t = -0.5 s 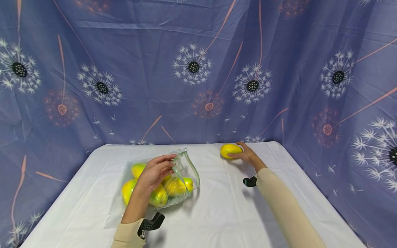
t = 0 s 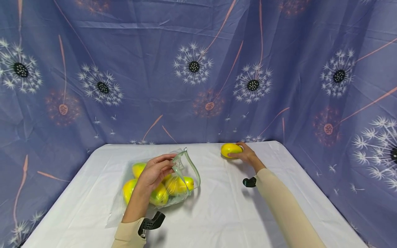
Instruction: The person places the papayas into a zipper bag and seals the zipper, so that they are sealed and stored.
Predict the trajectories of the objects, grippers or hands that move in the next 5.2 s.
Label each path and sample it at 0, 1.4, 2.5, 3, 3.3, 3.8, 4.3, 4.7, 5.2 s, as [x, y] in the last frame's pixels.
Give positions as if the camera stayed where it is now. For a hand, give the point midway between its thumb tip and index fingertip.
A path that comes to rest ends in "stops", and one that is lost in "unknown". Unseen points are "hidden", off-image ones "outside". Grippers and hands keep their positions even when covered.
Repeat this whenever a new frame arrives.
yellow papaya: [231, 151] [231, 151] [228, 147] [218, 147] [214, 149] [205, 158] [197, 166] [193, 168] [191, 168]
right hand: [234, 149] [236, 153] [233, 148] [224, 148] [219, 150] [210, 159] [202, 167] [197, 168] [197, 167]

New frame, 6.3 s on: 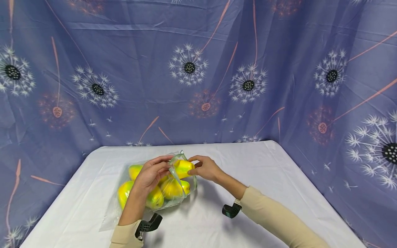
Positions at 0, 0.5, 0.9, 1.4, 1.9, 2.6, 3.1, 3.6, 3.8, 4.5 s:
yellow papaya: [182, 169] [180, 169] [178, 169] [178, 170] [175, 169] [174, 172] stops
left hand: [172, 161] [172, 161] [172, 161] [172, 161] [172, 161] [172, 161] [172, 161] [174, 163] [178, 165] [184, 170]

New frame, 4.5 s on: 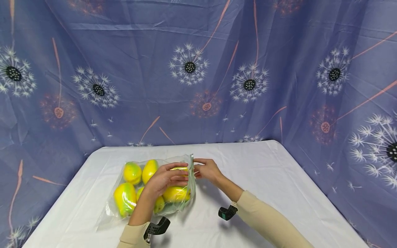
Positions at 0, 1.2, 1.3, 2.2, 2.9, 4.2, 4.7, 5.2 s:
left hand: [185, 170] [194, 155] [195, 152] [193, 159] [191, 157] [191, 155] [189, 153] [188, 152]
right hand: [193, 165] [201, 165] [201, 164] [200, 163] [195, 159] [193, 160] [193, 166] [195, 177]

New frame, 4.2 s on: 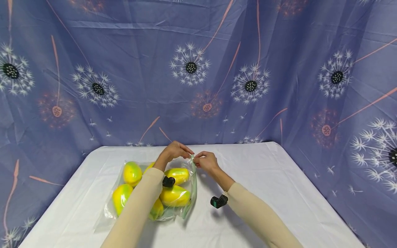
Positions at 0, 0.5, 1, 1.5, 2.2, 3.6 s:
left hand: [191, 156] [189, 154] [188, 153] [185, 148] [186, 146] [183, 149]
right hand: [193, 161] [193, 167] [195, 178] [197, 190] [200, 200] [198, 207]

